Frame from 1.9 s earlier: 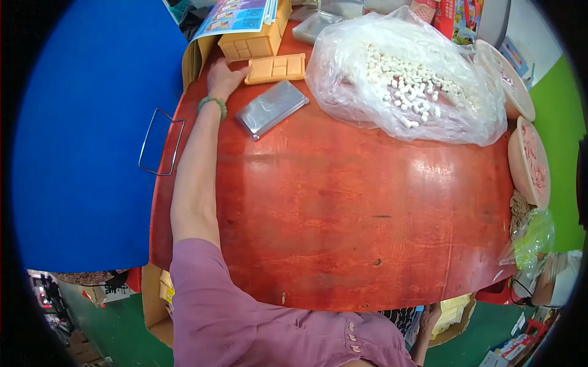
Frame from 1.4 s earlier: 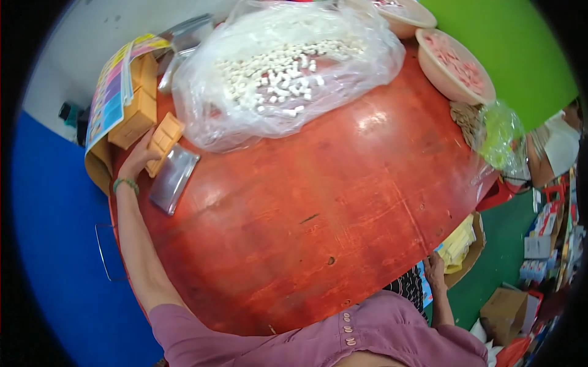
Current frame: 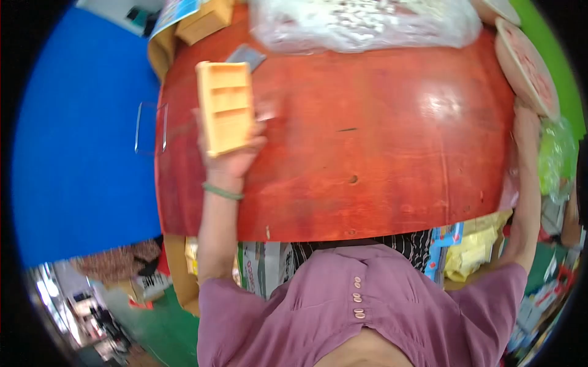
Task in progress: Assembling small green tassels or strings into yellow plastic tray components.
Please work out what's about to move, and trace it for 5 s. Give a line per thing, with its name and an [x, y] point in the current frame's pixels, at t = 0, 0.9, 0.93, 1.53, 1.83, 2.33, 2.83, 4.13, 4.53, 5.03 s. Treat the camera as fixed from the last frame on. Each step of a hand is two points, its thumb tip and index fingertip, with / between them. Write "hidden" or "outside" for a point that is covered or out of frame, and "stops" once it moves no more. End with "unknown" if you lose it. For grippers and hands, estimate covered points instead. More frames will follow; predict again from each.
stack of yellow plastic trays: [226, 107] [342, 160] [350, 164] [361, 192] [365, 144] [389, 117] [378, 118] [397, 131] [399, 128] [404, 123]
yellow plastic tray: hidden hidden hidden hidden hidden hidden [417, 114] [493, 91] [497, 103] [497, 103]
left hand: [193, 111]/[242, 93] [287, 158]/[358, 141] [298, 166]/[366, 149] [316, 145]/[378, 148] [319, 111]/[378, 106] [380, 89]/[398, 89] [387, 98]/[394, 89] [370, 86]/[412, 94] [377, 89]/[406, 97] [401, 101]/[407, 91]
right hand: [519, 108]/[519, 102] [474, 129]/[474, 116] [462, 138]/[463, 121] [394, 184]/[394, 177] [365, 174]/[370, 171] [392, 134]/[390, 139] [422, 125]/[416, 135] [491, 101]/[492, 104] [423, 136]/[426, 132] [417, 132]/[411, 138]

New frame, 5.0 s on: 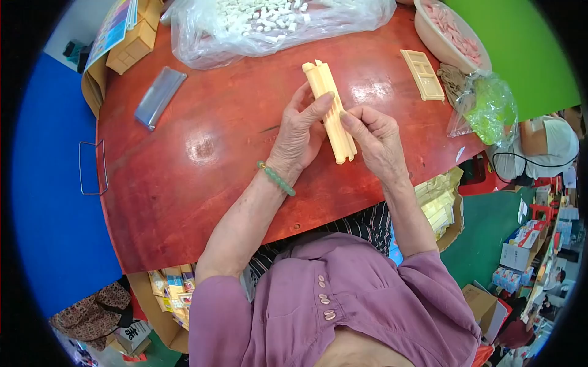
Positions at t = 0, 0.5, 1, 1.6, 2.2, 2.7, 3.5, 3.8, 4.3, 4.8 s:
stack of yellow plastic trays: [328, 112] [322, 109] [329, 104] [322, 97] [305, 97] [293, 89] [285, 106] [263, 110] [263, 103] [263, 105]
yellow plastic tray: hidden [381, 70] [393, 69] [398, 74] stops
yellow plastic tray: hidden hidden hidden hidden [335, 80] [355, 73] [368, 78] stops
yellow plastic tray: hidden hidden hidden hidden hidden hidden hidden [294, 87] [322, 80] [328, 82]
left hand: [322, 91]/[328, 82] [314, 86]/[321, 83] [322, 85]/[323, 77] [314, 87]/[311, 71] [321, 93]/[310, 69] [289, 77]/[297, 73] [290, 99]/[280, 80] [268, 103]/[261, 86] [258, 96]/[260, 83] [265, 99]/[259, 81]
right hand: [343, 117]/[338, 125] [378, 83]/[384, 82] [386, 76]/[396, 75] [339, 100]/[335, 108] [350, 83]/[346, 95] [345, 89]/[358, 91] [304, 119]/[303, 126] [306, 106]/[308, 115] [317, 100]/[331, 99] [280, 120]/[280, 125]

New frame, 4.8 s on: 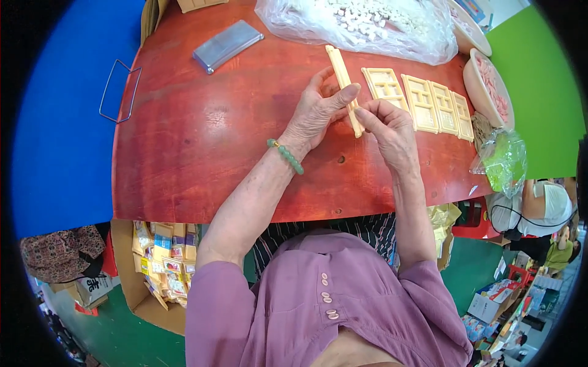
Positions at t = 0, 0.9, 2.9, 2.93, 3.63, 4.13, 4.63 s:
stack of yellow plastic trays: [345, 91] [303, 71] [314, 83] [314, 82] [323, 93] [336, 98] [340, 96]
left hand: [355, 86]/[338, 70] [311, 61]/[304, 56] [309, 68]/[308, 62] [307, 68]/[307, 63] [329, 79]/[327, 69] [339, 83]/[340, 74] [340, 79]/[344, 74]
right hand: [359, 110]/[354, 114] [354, 105]/[360, 106] [338, 106]/[334, 101] [339, 107]/[337, 102] [478, 133]/[479, 135] [414, 112]/[407, 105] [361, 102]/[359, 97]

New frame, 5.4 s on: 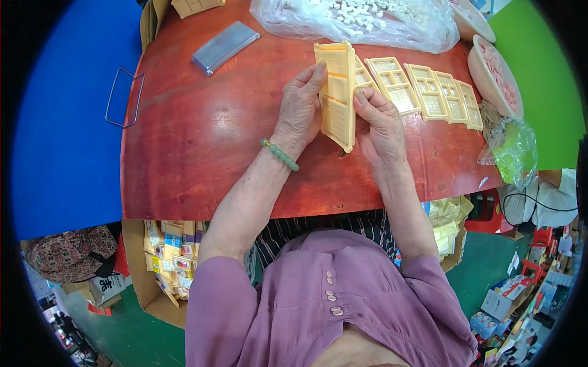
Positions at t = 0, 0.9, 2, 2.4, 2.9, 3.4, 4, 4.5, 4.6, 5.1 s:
stack of yellow plastic trays: [336, 95] [337, 96] [315, 120] [291, 141] [230, 138] [238, 118] [260, 99] [273, 100] stops
yellow plastic tray: hidden hidden hidden [293, 117] [293, 97] [308, 102] [313, 101] [317, 94] stops
left hand: [318, 64]/[335, 63] [338, 83]/[327, 94] [291, 100]/[308, 108] [275, 148]/[283, 143] [215, 153]/[215, 164] [223, 125]/[215, 117] [279, 117]/[238, 91] [281, 89]/[261, 84] [252, 59]/[239, 55] [200, 8]/outside
right hand: [359, 95]/[351, 93] [347, 105]/[340, 95] [327, 130]/[330, 138] [308, 128]/[312, 138] [293, 125]/[299, 121] [313, 130]/[319, 122] [325, 139]/[330, 94] [323, 127]/[337, 86] [322, 128]/[333, 89] [337, 144]/[345, 128]

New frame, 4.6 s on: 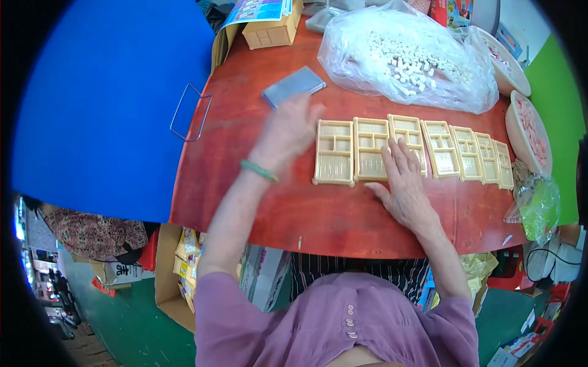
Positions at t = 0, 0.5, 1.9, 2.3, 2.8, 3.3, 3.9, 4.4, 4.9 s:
stack of yellow plastic trays: [270, 29] [276, 28] [270, 38] [270, 35] [254, 70] [319, 199] [318, 232] [287, 220] [277, 233]
left hand: [320, 110]/[308, 103] [267, 43]/[268, 24] [274, 38]/[266, 17] [271, 40]/[269, 22] [247, 80]/[255, 66] [313, 210]/[338, 199] [293, 227]/[329, 185] [248, 204]/[297, 172] [247, 202]/[296, 181]
right hand: [373, 183]/[388, 148] [386, 201]/[394, 186] [380, 196]/[391, 187] [381, 193]/[392, 184] [381, 194]/[388, 180] [346, 187]/[330, 176] [341, 220]/[337, 199] outside [301, 255]/[306, 249]

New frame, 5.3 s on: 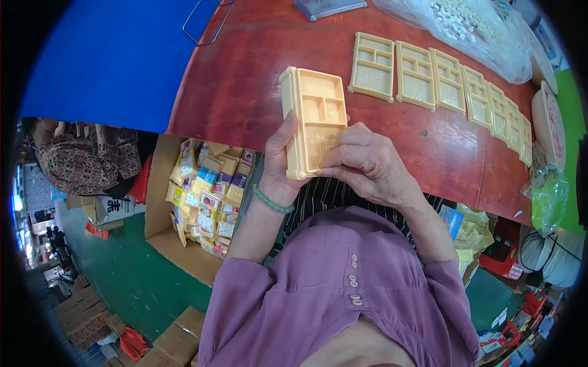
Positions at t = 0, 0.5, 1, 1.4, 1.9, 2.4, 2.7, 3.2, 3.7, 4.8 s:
stack of yellow plastic trays: [315, 122] [293, 120] [257, 123] [253, 120] [257, 110] [254, 116] [242, 120] [235, 119] [227, 108] [209, 136]
yellow plastic tray: hidden [302, 84] [318, 58] [316, 54] [320, 61] stops
yellow plastic tray: hidden hidden hidden hidden hidden hidden [263, 49] [288, 54] [278, 55] [278, 55]
left hand: [287, 113]/[323, 96] [265, 114]/[295, 94] [236, 119]/[261, 96] [226, 120]/[257, 94] [229, 103]/[262, 84] [230, 111]/[263, 90] [216, 117]/[245, 95] [195, 120]/[234, 92] [198, 103]/[232, 80] [185, 135]/[212, 111]
right hand: [326, 178]/[331, 167] [335, 123]/[337, 127] [326, 91]/[323, 86] [334, 84]/[333, 79] [298, 126]/[294, 111] [271, 152]/[275, 147] [276, 79]/[279, 76] [286, 83]/[285, 78] [246, 133]/[241, 121] [228, 84]/[227, 80]

